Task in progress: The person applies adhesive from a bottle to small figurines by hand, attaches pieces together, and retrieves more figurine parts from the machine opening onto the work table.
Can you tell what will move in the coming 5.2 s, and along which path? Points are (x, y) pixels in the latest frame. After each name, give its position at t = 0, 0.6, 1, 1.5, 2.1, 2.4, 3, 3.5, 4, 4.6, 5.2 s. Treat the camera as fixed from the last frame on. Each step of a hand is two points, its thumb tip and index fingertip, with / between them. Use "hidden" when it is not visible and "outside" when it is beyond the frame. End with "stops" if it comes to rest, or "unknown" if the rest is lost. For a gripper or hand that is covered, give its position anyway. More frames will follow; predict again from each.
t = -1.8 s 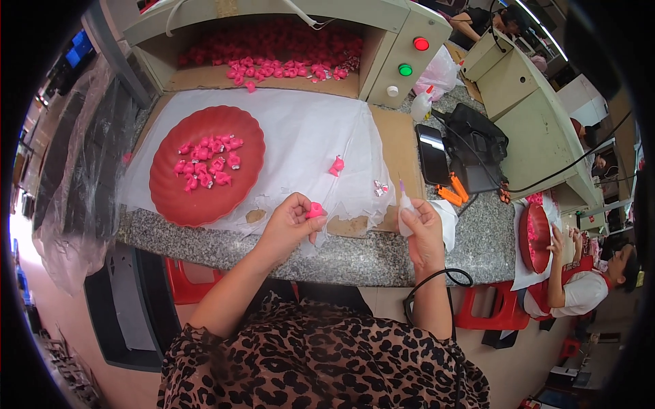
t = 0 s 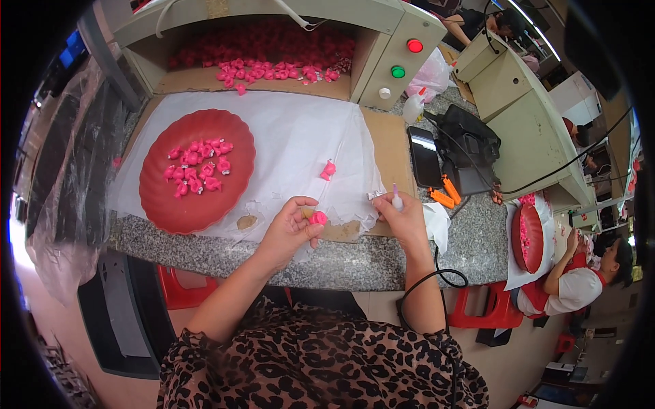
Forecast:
small glue bottle with purple nozzle: (397, 202) (363, 217) (358, 218) (353, 220) (353, 237) (355, 237) (352, 235) (347, 246) (345, 248) (352, 251) (351, 254)
pink figurine: (318, 218) (324, 223) (324, 223) (325, 224) (329, 227) (331, 228) (330, 227) (333, 230) (312, 225) (312, 227) (309, 240)
left hand: (322, 225)/(321, 214) (326, 226)/(331, 215) (327, 228)/(332, 218) (326, 229)/(332, 221) (332, 227)/(348, 228) (336, 231)/(347, 232) (334, 226)/(344, 231) (331, 227)/(338, 229) (296, 222)/(312, 226) (297, 226)/(312, 233) (290, 237)/(306, 242)
right hand: (376, 203)/(380, 205) (339, 223)/(340, 222) (336, 224)/(336, 223) (333, 223)/(331, 224) (343, 227)/(337, 229) (342, 227)/(336, 232) (342, 224)/(335, 230) (346, 219)/(338, 230) (340, 224)/(335, 238) (345, 229)/(337, 235) (342, 233)/(338, 237)

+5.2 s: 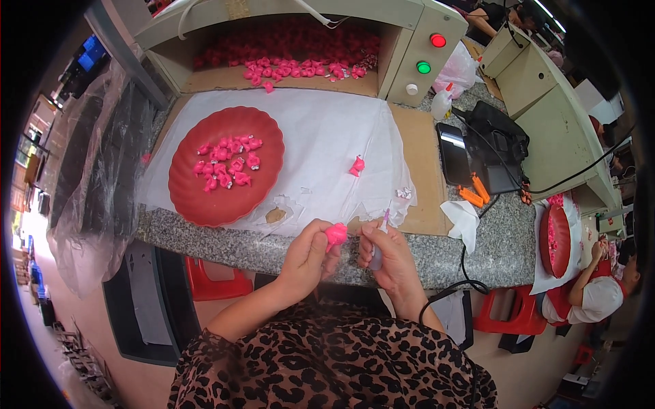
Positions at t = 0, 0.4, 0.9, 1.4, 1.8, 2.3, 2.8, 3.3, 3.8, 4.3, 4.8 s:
small glue bottle with purple nozzle: (378, 251) (380, 250) (381, 251) (383, 252) (382, 248) (391, 235) (395, 230) (388, 236) (387, 237) (391, 231) (401, 225)
pink figurine: (336, 235) (262, 190) (283, 215) (271, 209) (260, 165) stops
pink figurine: (357, 166) (357, 166) (357, 166) (357, 166) (357, 166) (355, 166) (338, 212) (338, 213) (337, 214) stops
left hand: (318, 232)/(333, 238) (248, 193)/(263, 192) (278, 212)/(292, 221) (262, 208)/(278, 211) (322, 187)/(330, 182) (359, 178)/(350, 171) (342, 222)/(341, 210) unknown

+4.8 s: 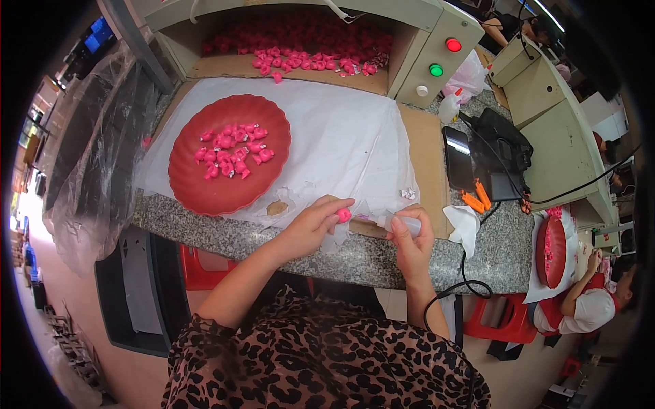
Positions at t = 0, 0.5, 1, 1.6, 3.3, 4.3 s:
small glue bottle with purple nozzle: (404, 225) (401, 224) (401, 222) (400, 224) (394, 233) (426, 187)
left hand: (338, 218)/(354, 205) (339, 222)/(356, 205) (342, 220)/(357, 206) (340, 218)/(354, 206) (341, 225)/(338, 214) (354, 221)/(349, 206)
right hand: (397, 222)/(400, 219) (391, 222)/(395, 219) (390, 219)/(395, 217) (388, 222)/(395, 220) (384, 231)/(391, 226) (414, 192)/(418, 192)

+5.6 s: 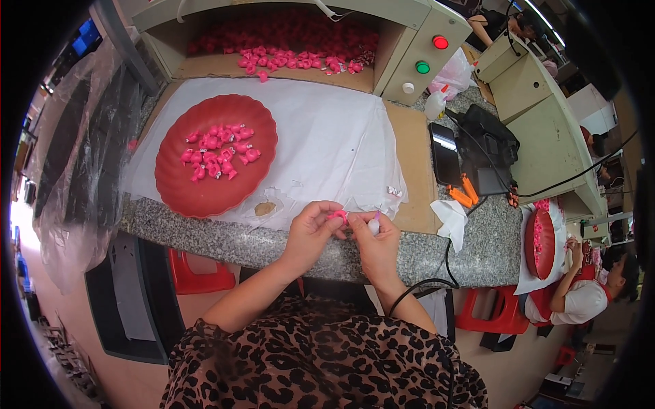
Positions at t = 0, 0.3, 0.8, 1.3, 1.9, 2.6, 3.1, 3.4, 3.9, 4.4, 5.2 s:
small glue bottle with purple nozzle: (375, 225) (376, 224) (365, 241) (361, 245) (362, 238) (360, 235) (359, 237) (359, 241) (431, 207) (426, 207) (430, 215)
pink figurine: (340, 217) (340, 217) (346, 222) (343, 223) (343, 222) (343, 219) (343, 218) (346, 219) (254, 163) (247, 165) (247, 165)
tiny pink and white piece: (346, 217) (346, 217) (353, 226) (349, 230) hidden hidden hidden hidden hidden hidden hidden
left hand: (341, 221)/(342, 210) (342, 222)/(343, 213) (347, 230)/(357, 218) (348, 229)/(358, 223) (349, 230)/(355, 229) (349, 225)/(354, 227) (351, 221)/(357, 225) (350, 219)/(357, 219) (255, 171)/(262, 166) (266, 79)/(258, 70) (324, 39)/(324, 23)
right hand: (354, 218)/(353, 217) (358, 217)/(355, 219) (364, 217)/(355, 224) (359, 224)/(348, 227) (355, 226)/(345, 228) (357, 220)/(346, 226) (359, 217)/(349, 226) (364, 211)/(353, 221) (422, 190)/(423, 196) (408, 203)/(410, 207) (414, 210)/(416, 215)

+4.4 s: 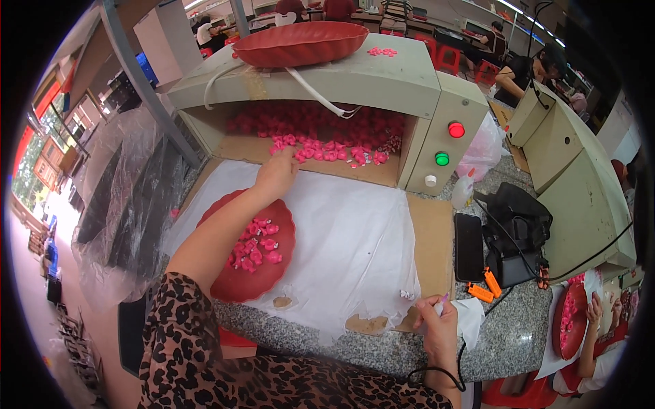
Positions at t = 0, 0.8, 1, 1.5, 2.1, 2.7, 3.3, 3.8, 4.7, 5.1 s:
small glue bottle with purple nozzle: (439, 308) (444, 314) (448, 315) (446, 317) (452, 317) (416, 317) (415, 307) (414, 312) stops
handful of pink figurines: hidden hidden hidden hidden hidden hidden (358, 264) (351, 253) stops
left hand: (297, 169)/(290, 158) (355, 122)/(353, 104) (365, 121)/(366, 107) (350, 116)/(349, 99) (351, 113)/(348, 98) (340, 106)/(335, 90) (350, 282)/(368, 272) (383, 178)/(382, 177) (396, 135)/(387, 129) (392, 131)/(386, 127)
right hand: (421, 304)/(423, 307) (428, 309)/(430, 314) (431, 312)/(432, 318) (432, 314)/(432, 321) (431, 312)/(435, 309) (407, 317)/(411, 300) (411, 308)/(414, 296) (410, 313)/(413, 300) stops

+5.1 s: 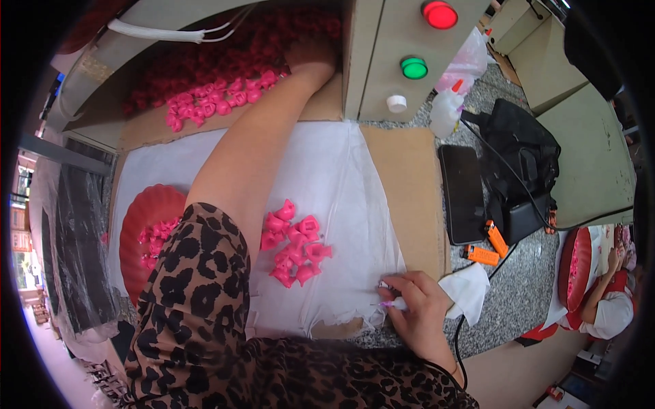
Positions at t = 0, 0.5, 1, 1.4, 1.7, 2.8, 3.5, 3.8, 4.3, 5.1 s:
small glue bottle with purple nozzle: (399, 304) (399, 303) (412, 289) (437, 259) (445, 253) (428, 282) (349, 342) (368, 341) (390, 329) hidden
handful of tiny pink and white pieces: hidden hidden (321, 91) (399, 254) (403, 261) stops
pink figurine: hidden hidden hidden hidden hidden hidden (327, 322) (331, 307) (320, 294) (321, 296)
left hand: (326, 45)/(318, 42) (331, 55)/(318, 58) (349, 88)/(333, 107) (410, 258)/(394, 257) (416, 256)/(398, 250) (316, 270)/(300, 255) (330, 336)/(339, 307) (337, 320)/(337, 293) (329, 302)/(323, 292) (330, 304)/(324, 296)
right hand: (391, 304)/(394, 285) (392, 304)/(394, 286) (399, 291)/(406, 280) (420, 259)/(414, 261) (426, 252)/(422, 250) (440, 261)/(426, 258) (362, 336)/(342, 326) (377, 341)/(372, 327) (380, 328)/(391, 315) unknown

